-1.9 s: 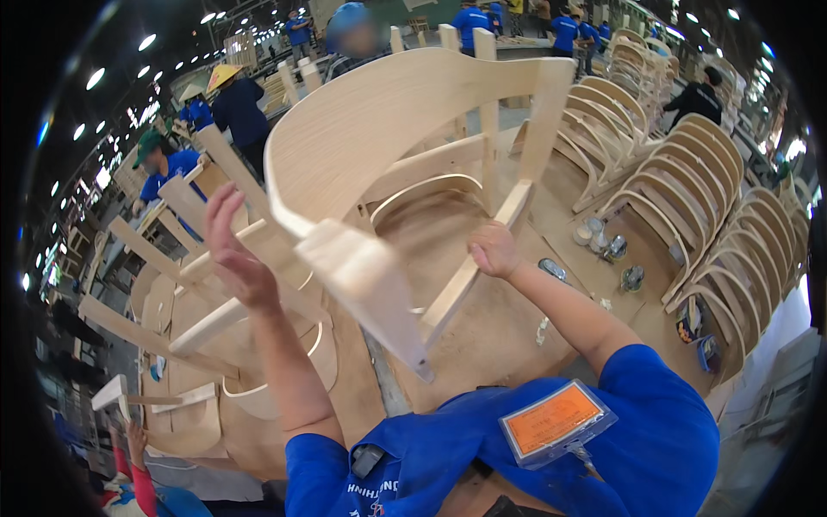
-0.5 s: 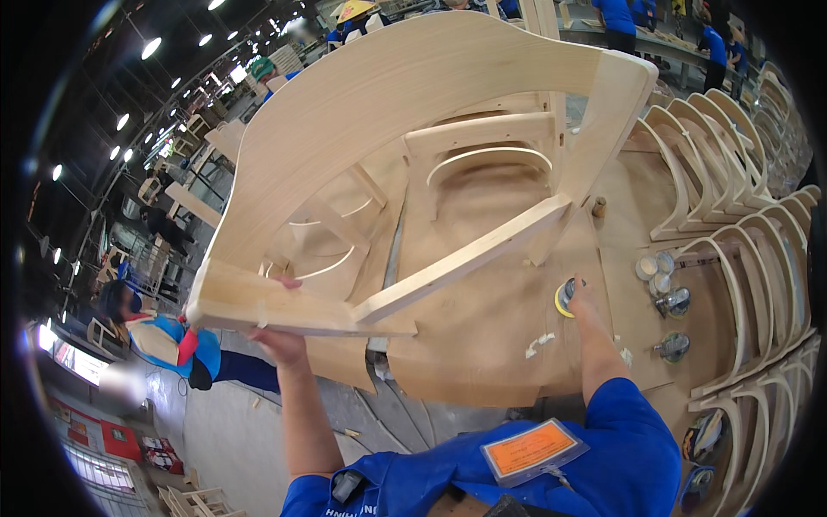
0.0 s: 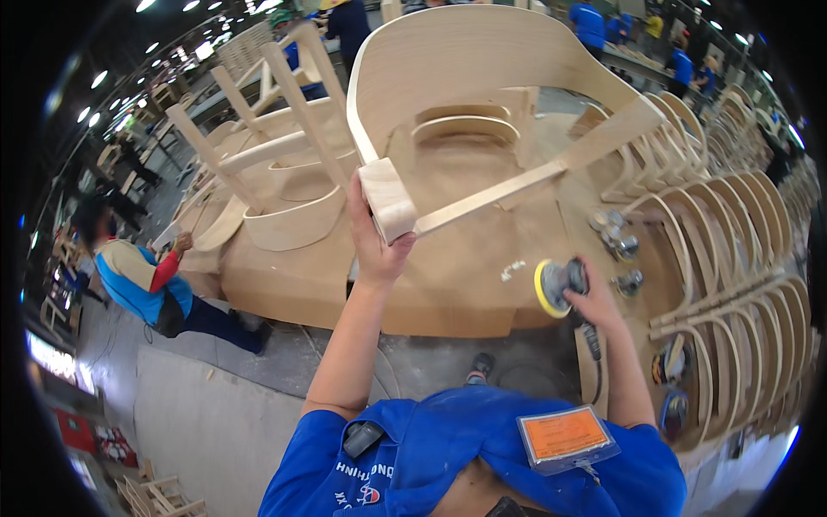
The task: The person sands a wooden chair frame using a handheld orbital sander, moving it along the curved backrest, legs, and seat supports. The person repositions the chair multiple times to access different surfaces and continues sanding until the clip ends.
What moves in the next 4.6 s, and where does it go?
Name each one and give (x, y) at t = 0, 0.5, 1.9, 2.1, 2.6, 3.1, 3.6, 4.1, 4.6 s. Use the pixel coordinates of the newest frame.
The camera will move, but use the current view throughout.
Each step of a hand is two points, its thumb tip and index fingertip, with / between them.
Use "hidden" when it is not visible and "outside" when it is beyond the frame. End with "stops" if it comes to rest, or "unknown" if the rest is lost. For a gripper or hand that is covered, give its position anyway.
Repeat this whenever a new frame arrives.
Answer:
wooden chair frame with curved backrest: (459, 52) (537, 125) (561, 172) (567, 175) (534, 195) (615, 165) (615, 157) (559, 195) (520, 237)
orbital sander with yellow pad: (560, 286) (530, 473) (436, 481) (422, 477) (527, 249) (361, 429) (421, 443) (623, 246) (623, 370)
left hand: (414, 235)/(360, 177) (482, 332)/(421, 270) (500, 369)/(480, 319) (499, 377)/(479, 323) (500, 382)/(461, 322) (501, 380)/(459, 318) (500, 384)/(462, 325) (497, 394)/(464, 337) (478, 395)/(443, 351)
right hand: (568, 295)/(579, 257) (567, 448)/(529, 421) (525, 416)/(464, 385) (519, 408)/(452, 374) (588, 179)/(549, 77) (519, 271)/(432, 232) (554, 303)/(481, 260) (634, 184)/(618, 85) (610, 258)/(594, 165)

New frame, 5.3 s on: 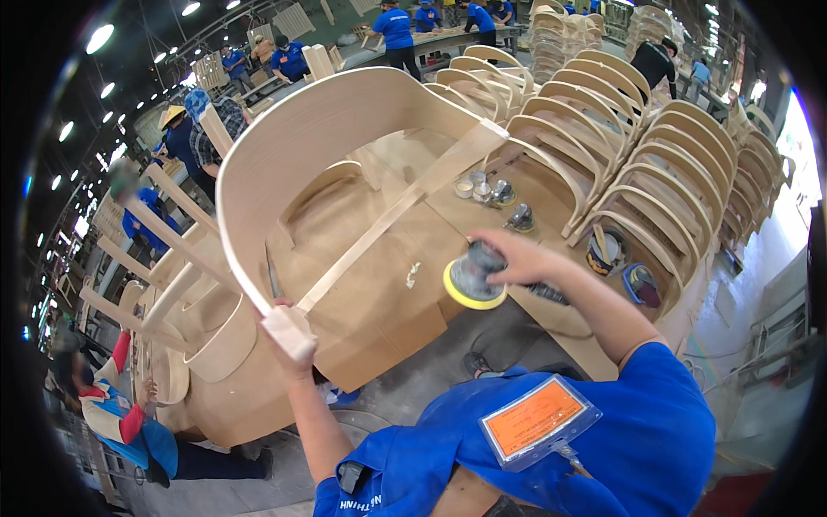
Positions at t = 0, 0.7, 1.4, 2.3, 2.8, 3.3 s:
wooden chair frame with curved backrest: (304, 136) (241, 147) (241, 163) (324, 92) (358, 107) (311, 150)
orbital sander with yellow pad: (477, 274) (426, 221) (419, 217) stops
left hand: (306, 334)/(261, 300) (206, 340)/(199, 299) (218, 370)/(207, 323) (261, 100)/(232, 99) (255, 130)/(227, 133) (254, 131)/(226, 135)
right hand: (492, 279)/(471, 233) (429, 245)/(423, 226) (405, 227)/(403, 208) (434, 142)/(425, 102) (492, 148)/(485, 143) (521, 128)/(514, 126)

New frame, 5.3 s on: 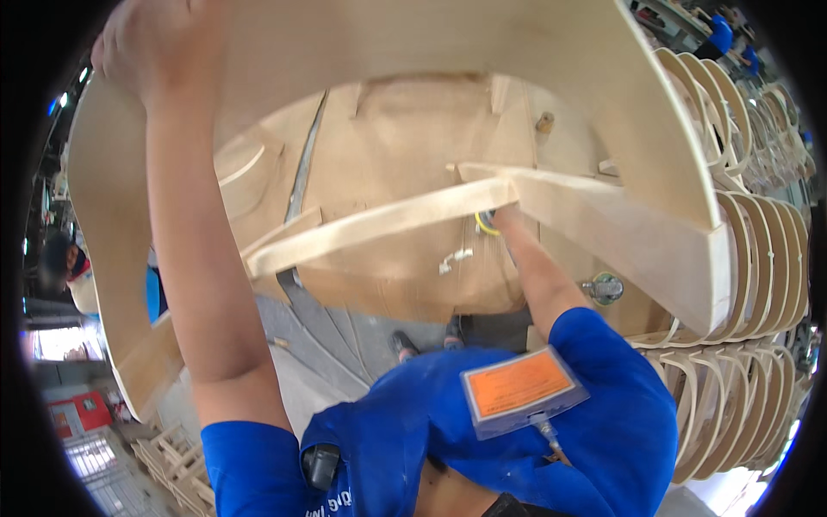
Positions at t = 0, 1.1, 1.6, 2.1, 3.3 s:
wooden chair frame with curved backrest: (336, 39) (382, 18) (360, 27) (360, 35) outside
orbital sander with yellow pad: (488, 221) outside outside outside hidden
right hand: (485, 214)/(493, 199) (702, 420)/(762, 353) (706, 408)/(763, 335) (711, 394)/(766, 313) (698, 398)/(758, 301)

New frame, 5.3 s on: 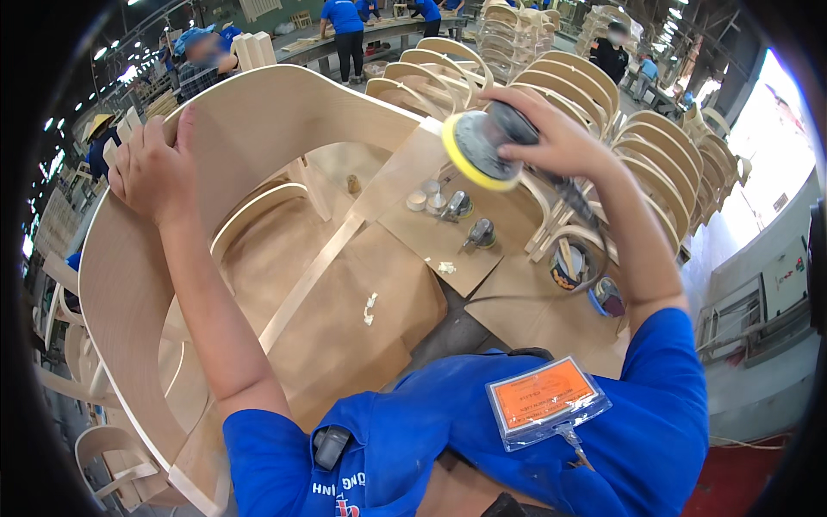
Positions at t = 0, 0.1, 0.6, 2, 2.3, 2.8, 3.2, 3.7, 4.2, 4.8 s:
wooden chair frame with curved backrest: (233, 142) (225, 149) (218, 145) (208, 155) (218, 155) (229, 158) (260, 130) (263, 132) (273, 130) (291, 124)
orbital sander with yellow pad: (488, 145) (472, 143) (445, 162) (360, 283) (367, 275) stops
left hand: (186, 109)/(158, 129) (185, 110)/(157, 129) (182, 111)/(155, 126) (179, 123)/(152, 138) (175, 127)/(149, 140) (167, 136)/(141, 147) (179, 141)/(152, 153) (178, 149)/(151, 157) (177, 146)/(148, 154) (167, 150)/(139, 160)
right hand: (513, 154)/(501, 97) (498, 147)/(462, 92) (441, 186)/(484, 152) (367, 287)/(352, 269) (370, 261)/(362, 248) (455, 176)/(436, 140) (465, 200)/(459, 167) (457, 208)/(458, 174) (453, 205)/(458, 175) (458, 205)/(471, 171)

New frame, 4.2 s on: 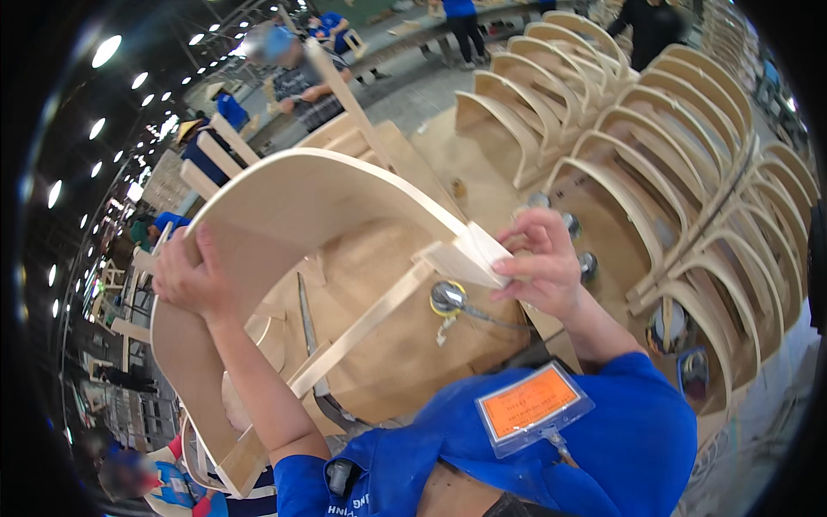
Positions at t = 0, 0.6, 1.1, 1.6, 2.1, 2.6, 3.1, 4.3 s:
wooden chair frame with curved backrest: (265, 226) (283, 216) (259, 209) (232, 236) (216, 249) (247, 214) (263, 204) (264, 198)
small white glue bottle: hidden hidden hidden hidden hidden (523, 207) (565, 194) (554, 237)
left hand: (204, 224)/(183, 228) (197, 226)/(179, 231) (182, 217)/(170, 223) (169, 224)/(167, 231) (162, 228)/(162, 236) (181, 211)/(177, 219) (191, 205)/(179, 211) (194, 204)/(180, 210)
right hand: (491, 300)/(496, 270) (494, 304)/(511, 271) (589, 176)/(588, 173) (543, 221)/(545, 223) (542, 222)/(541, 224) (518, 214)/(524, 206) (567, 206)/(574, 178) (565, 255)/(562, 232)

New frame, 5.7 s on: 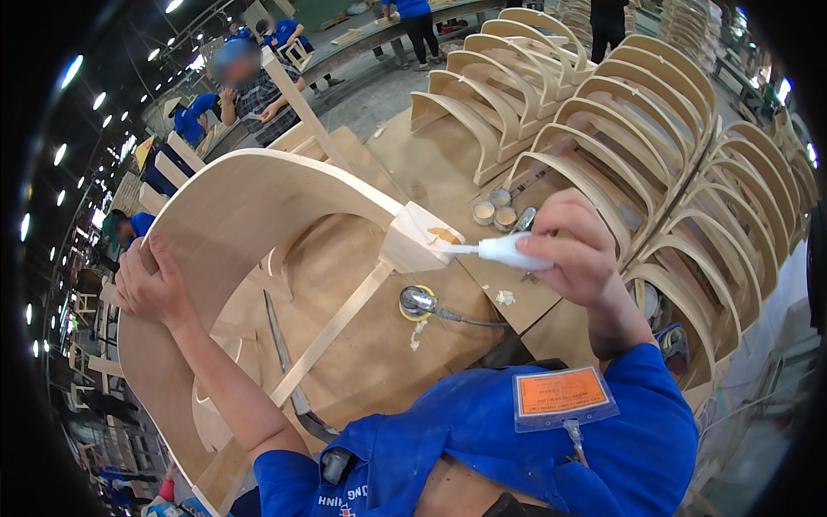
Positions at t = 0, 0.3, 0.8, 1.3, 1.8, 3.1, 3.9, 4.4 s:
wooden chair frame with curved backrest: (226, 220) (220, 215) (217, 210) (216, 208) (214, 211) (204, 234) (215, 229) (224, 235)
orbital sander with yellow pad: (417, 302) (417, 302) (417, 302) (417, 302) (417, 302) (417, 302) (460, 302) (533, 299)
small white glue bottle: (512, 251) (498, 161) (406, 146) (406, 155) (403, 169) hidden hidden hidden
left hand: (153, 231)/(140, 239) (154, 219)/(141, 227) (158, 209)/(144, 220) (159, 207)/(146, 219) (158, 209)/(145, 219) (148, 227)/(140, 238) (155, 225)/(143, 238) (163, 227)/(149, 240)
right hand: (520, 259)/(525, 239) (501, 175)/(503, 146) (409, 163)/(398, 132) (409, 179)/(395, 145) (410, 188)/(390, 161) (430, 267)/(430, 260) (464, 308)/(457, 276) (580, 293)/(544, 197)

